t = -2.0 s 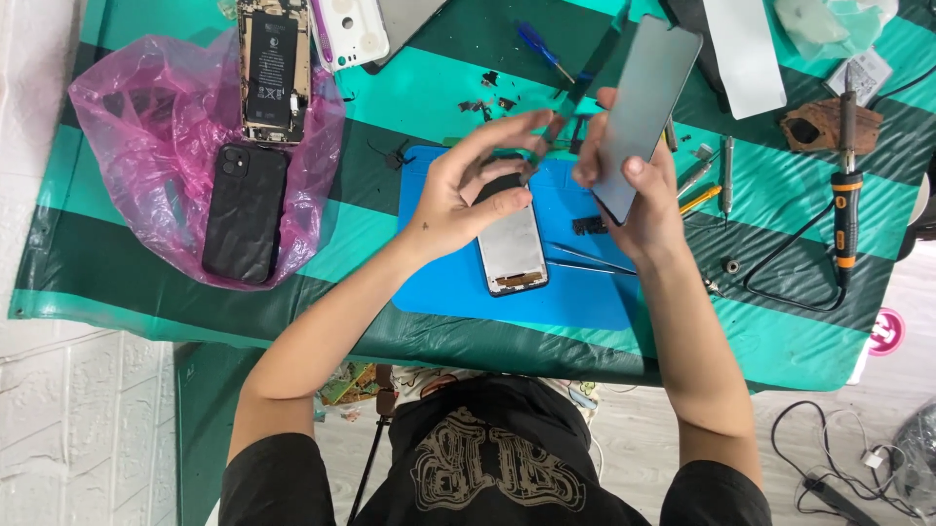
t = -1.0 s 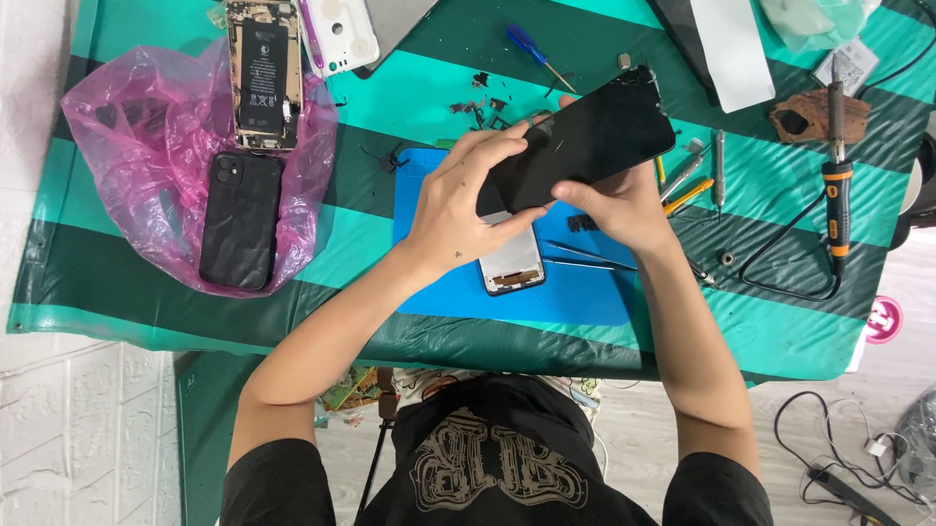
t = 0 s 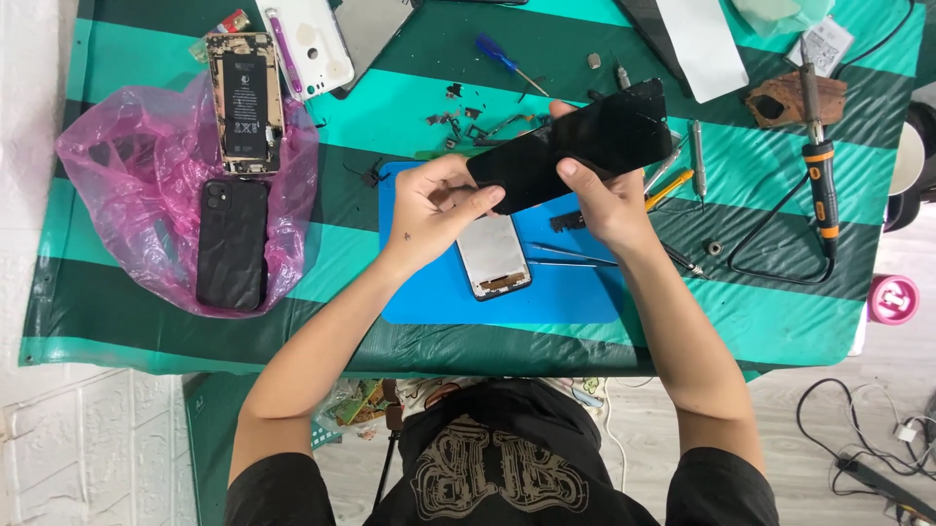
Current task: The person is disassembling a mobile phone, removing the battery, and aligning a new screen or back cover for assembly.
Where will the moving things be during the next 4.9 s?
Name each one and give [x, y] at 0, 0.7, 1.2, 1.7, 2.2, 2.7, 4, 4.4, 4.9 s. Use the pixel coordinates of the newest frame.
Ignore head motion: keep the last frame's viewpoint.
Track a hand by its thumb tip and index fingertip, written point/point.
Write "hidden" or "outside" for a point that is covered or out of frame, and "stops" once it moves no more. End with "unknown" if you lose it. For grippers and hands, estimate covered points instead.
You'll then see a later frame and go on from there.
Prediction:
black cracked screen panel: [570, 148] [567, 138] [552, 143] [552, 144] [553, 148] [550, 150] [564, 127] [578, 121] [578, 118]
smartphone in black case: [233, 244] [233, 244] [233, 244] [233, 244] [233, 244] [233, 244] [226, 242] [70, 268] [221, 186]
left hand: [493, 193]/[489, 181] [492, 188]/[481, 176] [508, 186]/[501, 157] [507, 182]/[499, 154] [509, 183]/[499, 159] [513, 189]/[499, 168] [256, 265]/[195, 226] [74, 305]/[76, 234] [202, 224]/[220, 128]
right hand: [555, 160]/[561, 118] [566, 143]/[572, 122] [529, 166]/[562, 149] [533, 160]/[547, 143] [538, 157]/[539, 142] [541, 158]/[539, 144] [575, 129]/[569, 106] [590, 119]/[585, 86] [590, 114]/[583, 90]

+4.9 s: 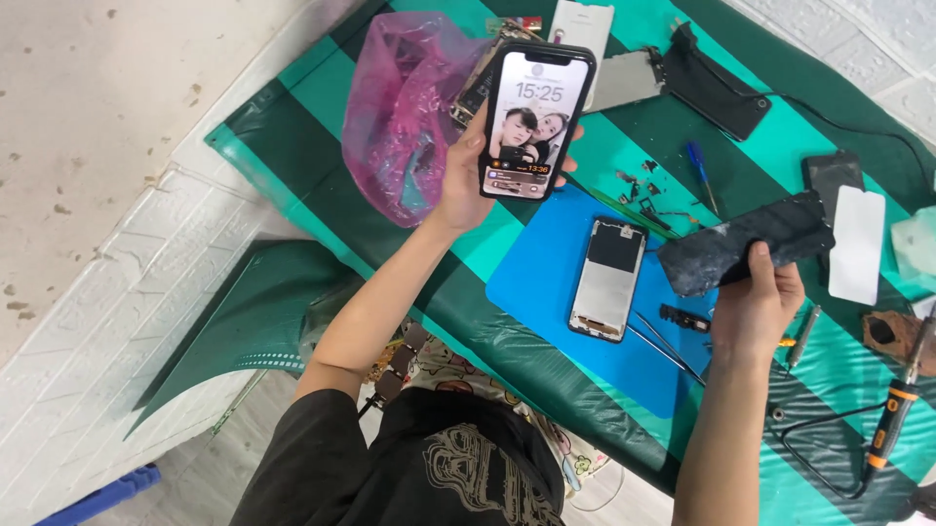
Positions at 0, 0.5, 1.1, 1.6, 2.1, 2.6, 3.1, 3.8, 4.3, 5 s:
black cracked screen panel: [746, 244] [749, 245] [743, 243] [744, 242] [746, 241] [751, 246] [746, 243] [730, 220] [719, 204] [739, 208]
silver-white backlight sheet: hidden hidden hidden hidden hidden hidden hidden [710, 236] [723, 234] [746, 237]
smartphone in black case: [535, 121] [570, 132] [548, 123] [451, 129] [428, 141] [455, 151] [445, 159] stops
left hand: [488, 136]/[536, 84] [519, 143]/[566, 90] [483, 117]/[558, 94] [408, 130]/[476, 101] [440, 151]/[417, 90] [461, 169]/[458, 113] [689, 282]/[729, 227] [676, 241]/[710, 235] [661, 227]/[687, 215] [681, 229]/[720, 221]
right hand: [760, 247]/[763, 227] [763, 248]/[755, 264] [756, 248]/[752, 270] [752, 246]/[755, 279] [753, 247]/[755, 273] [735, 243]/[736, 245] [706, 252]/[727, 239] [713, 247]/[730, 251] [733, 249]/[745, 249] [760, 248]/[769, 247]

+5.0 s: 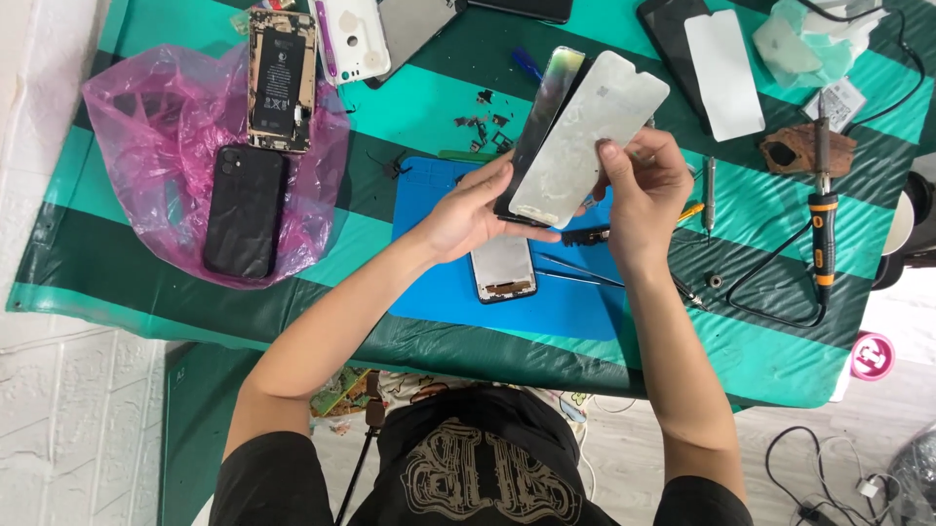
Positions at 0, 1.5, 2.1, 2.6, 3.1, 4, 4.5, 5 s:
black cracked screen panel: [541, 129] [459, 102] [423, 110] [411, 122] stops
silver-white backlight sheet: [588, 139] [641, 116] [622, 121] [607, 127] [578, 142] [597, 159] [596, 172] [601, 171]
left hand: [513, 169]/[549, 140] [446, 142]/[437, 87] [421, 131]/[409, 84] [528, 189]/[529, 184] [523, 190]/[524, 192] [530, 206]/[529, 215] [532, 215]/[540, 224] [550, 240]/[552, 231]
right hand: [605, 144]/[614, 139] [666, 127]/[672, 128] [649, 130]/[649, 127] [634, 137]/[637, 125] [607, 147]/[602, 146] [598, 162]/[581, 126] [604, 170]/[572, 121] [600, 181]/[551, 123]

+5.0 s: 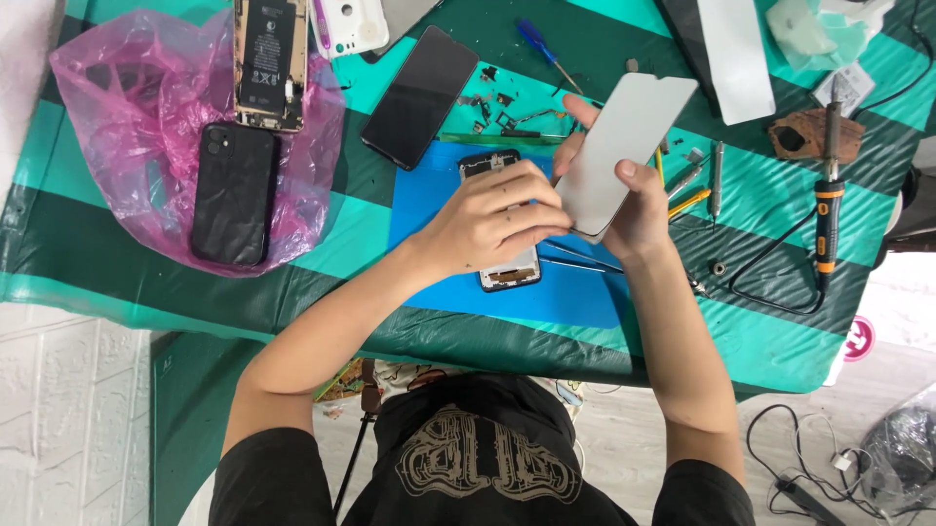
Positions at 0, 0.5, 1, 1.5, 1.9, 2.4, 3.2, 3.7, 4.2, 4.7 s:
silver-white backlight sheet: [622, 155] [619, 159] [633, 164] [614, 161] [588, 124] [515, 99] [488, 110] [458, 73] [451, 59] [459, 67]
phone chassis with metal plate and circuit board: [500, 222] [500, 222] [500, 222] [500, 222] [500, 222] [500, 222] [514, 212] [517, 200] [564, 149] [585, 137]
left hand: [566, 227]/[569, 218] [567, 223]/[565, 218] [565, 234]/[578, 229] [563, 241]/[579, 237] [541, 204]/[554, 178] [509, 134]/[507, 109] [504, 162]/[498, 113] [485, 131]/[463, 78] [489, 121]/[463, 78] [500, 129]/[476, 79]
right hand: [622, 166]/[566, 102] [625, 166]/[561, 105] [649, 172]/[570, 107] [629, 166]/[559, 108] [585, 161]/[584, 116] [552, 225]/[562, 208] [533, 246]/[541, 242] [553, 244]/[559, 236] [600, 204]/[611, 200] [642, 165]/[641, 164]

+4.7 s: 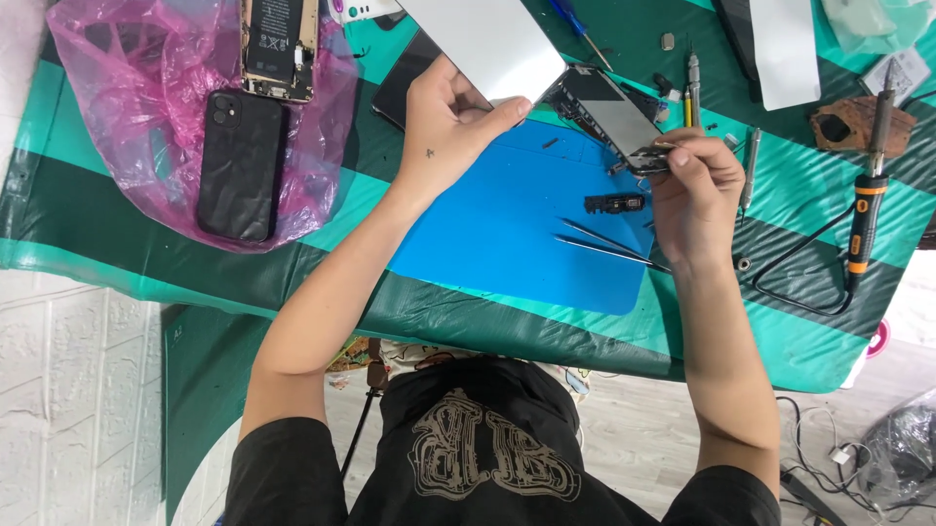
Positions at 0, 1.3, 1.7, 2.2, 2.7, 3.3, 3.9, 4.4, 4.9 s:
silver-white backlight sheet: [483, 37] [562, 76] [593, 84] [586, 86] [587, 90] stops
phone chassis with metal plate and circuit board: [614, 120] [584, 163] [589, 184] stops
left hand: [523, 108]/[500, 51] [564, 157]/[563, 105] [576, 170]/[571, 144] [580, 176]/[577, 136] [574, 181]/[570, 113] [571, 175]/[560, 100] [571, 177]/[558, 98] [573, 178]/[561, 102] [572, 180]/[563, 106]
right hand: [674, 153]/[673, 151] [606, 179]/[614, 172] [598, 181]/[640, 169] [592, 182]/[636, 151] [598, 187]/[630, 154] [607, 180]/[641, 141] [606, 179]/[640, 139] [593, 187]/[633, 140] [594, 183]/[634, 136]

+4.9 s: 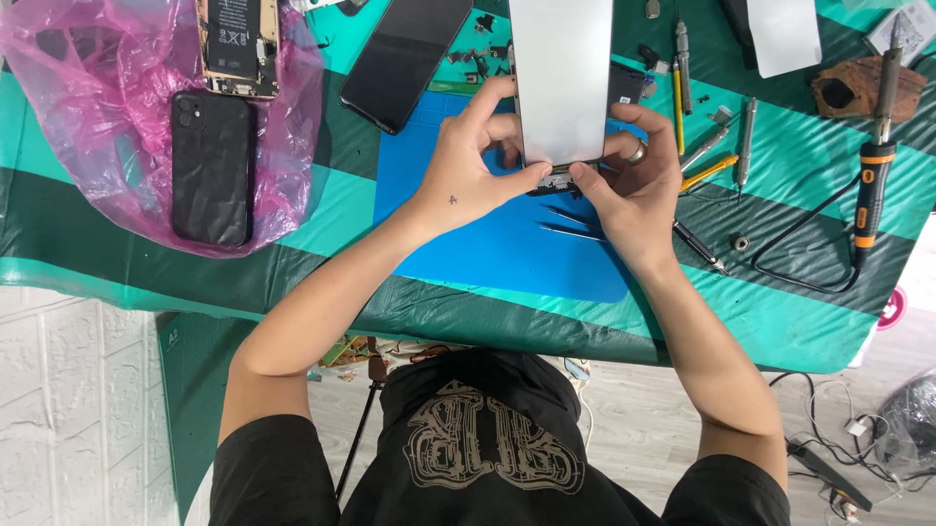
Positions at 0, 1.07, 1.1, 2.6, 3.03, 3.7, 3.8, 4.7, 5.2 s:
silver-white backlight sheet: [562, 73] [399, 11] [398, 12] [404, 2] stops
phone chassis with metal plate and circuit board: [559, 174] [555, 111] [555, 110] [530, 141] [558, 185] [571, 181] [570, 178] [576, 184] [571, 187]
left hand: [551, 165]/[535, 87] [383, 43]/[368, 16] [397, 45]/[388, 18] [497, 114]/[587, 112] [581, 225]/[616, 195] [581, 186]/[604, 162] [584, 186]/[607, 157] [567, 168]/[593, 152] [544, 168]/[566, 170]
right hand: [575, 167]/[615, 115] [593, 142]/[626, 98] [593, 143]/[626, 99] [568, 206]/[565, 193] [614, 160]/[628, 117] [611, 153]/[625, 136] [610, 154]/[622, 136] [615, 159]/[628, 140] [610, 169]/[622, 150]

